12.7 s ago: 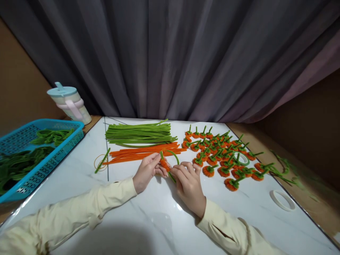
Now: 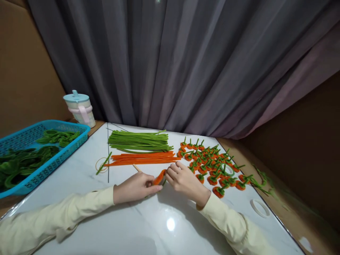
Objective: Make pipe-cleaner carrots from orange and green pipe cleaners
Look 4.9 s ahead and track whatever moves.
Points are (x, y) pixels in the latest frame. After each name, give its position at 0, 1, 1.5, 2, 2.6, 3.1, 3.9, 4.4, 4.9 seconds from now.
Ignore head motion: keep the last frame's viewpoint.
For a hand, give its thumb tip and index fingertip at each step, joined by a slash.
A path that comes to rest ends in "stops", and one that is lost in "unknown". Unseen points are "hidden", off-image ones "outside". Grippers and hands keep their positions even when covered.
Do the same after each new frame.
orange pipe-cleaner coil on a green pipe-cleaner stem: (159, 178) (168, 182) (165, 187) (169, 189) (165, 192) (163, 195) (161, 198) (159, 191) (160, 188)
left hand: (162, 187)/(150, 194) (172, 187)/(172, 179) (172, 185)/(170, 190) (167, 184)/(176, 183) (172, 200)/(170, 187) (166, 199)/(163, 191) (163, 196)/(164, 194) (162, 192)/(160, 187) (164, 193)/(161, 185)
right hand: (166, 176)/(170, 179) (190, 182)/(193, 191) (197, 189)/(199, 201) (175, 203)/(178, 199) (176, 199)/(172, 198) (176, 205)/(172, 204) (178, 207)/(176, 209) (180, 206)/(178, 207) (180, 204)/(178, 205)

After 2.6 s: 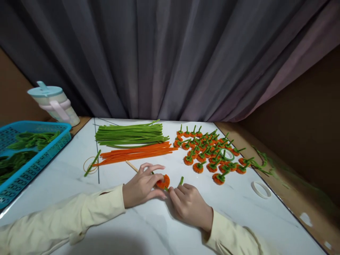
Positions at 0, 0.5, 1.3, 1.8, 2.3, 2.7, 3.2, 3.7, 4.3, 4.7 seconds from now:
orange pipe-cleaner coil on a green pipe-cleaner stem: (164, 183) (163, 186) (161, 189) (158, 182) (159, 180) (161, 178) (157, 174) (160, 168) (163, 172) (160, 172)
left hand: (168, 197)/(165, 183) (162, 195)/(158, 187) (157, 193)/(158, 190) (156, 189)/(154, 183) (160, 189)/(155, 181) (161, 186)/(157, 181) (158, 183)/(155, 176) (158, 177)/(159, 170) (159, 174)/(162, 175) (156, 174)/(159, 175)
right hand: (173, 194)/(168, 192) (174, 199)/(170, 198) (176, 201)/(174, 203) (178, 200)/(176, 201) (178, 197)/(176, 199) (177, 199)/(174, 201) (178, 198)/(176, 201) (178, 194)/(173, 195) (171, 191)/(172, 195) (176, 188)/(171, 190)

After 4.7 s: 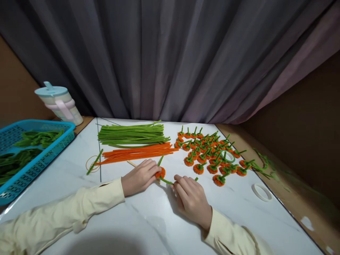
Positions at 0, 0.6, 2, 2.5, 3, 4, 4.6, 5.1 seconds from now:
orange pipe-cleaner coil on a green pipe-cleaner stem: (161, 173) (165, 183) (171, 180) (169, 182) (167, 177) (164, 178) stops
left hand: (157, 174)/(160, 175) (163, 184)/(161, 186) (163, 179)/(163, 181) (163, 180)/(163, 186) (160, 175)/(164, 178) (161, 183)/(161, 183) (159, 182)/(163, 180) (162, 187)/(167, 180)
right hand: (177, 188)/(172, 190) (175, 196)/(168, 192) (179, 185)/(173, 178) (179, 188)/(171, 180) (173, 188)/(171, 185) (174, 191)/(171, 193) (172, 186)/(170, 183) (169, 187)/(168, 186)

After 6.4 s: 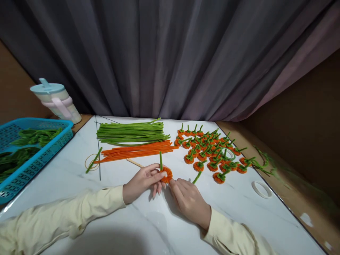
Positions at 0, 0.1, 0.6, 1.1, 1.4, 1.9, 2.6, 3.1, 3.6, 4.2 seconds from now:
orange pipe-cleaner coil on a green pipe-cleaner stem: (166, 175) (166, 175) (164, 195) (162, 196) (163, 189) (163, 183) (164, 183) (163, 176) (164, 172) (164, 175)
left hand: (167, 173)/(166, 175) (167, 171)/(167, 175) (169, 187)/(163, 195) (170, 189)/(161, 197) (167, 189)/(164, 193) (165, 184)/(163, 190) (168, 182)/(165, 187) (169, 174)/(163, 165) (170, 173)/(166, 162) (169, 181)/(167, 183)
right hand: (174, 188)/(167, 185) (173, 188)/(168, 187) (178, 179)/(165, 174) (182, 182)/(172, 185) (184, 182)/(173, 183) (178, 187)/(166, 181) (181, 187)/(168, 184) (177, 187)/(165, 181) (178, 179)/(167, 177) (178, 180)/(167, 181)

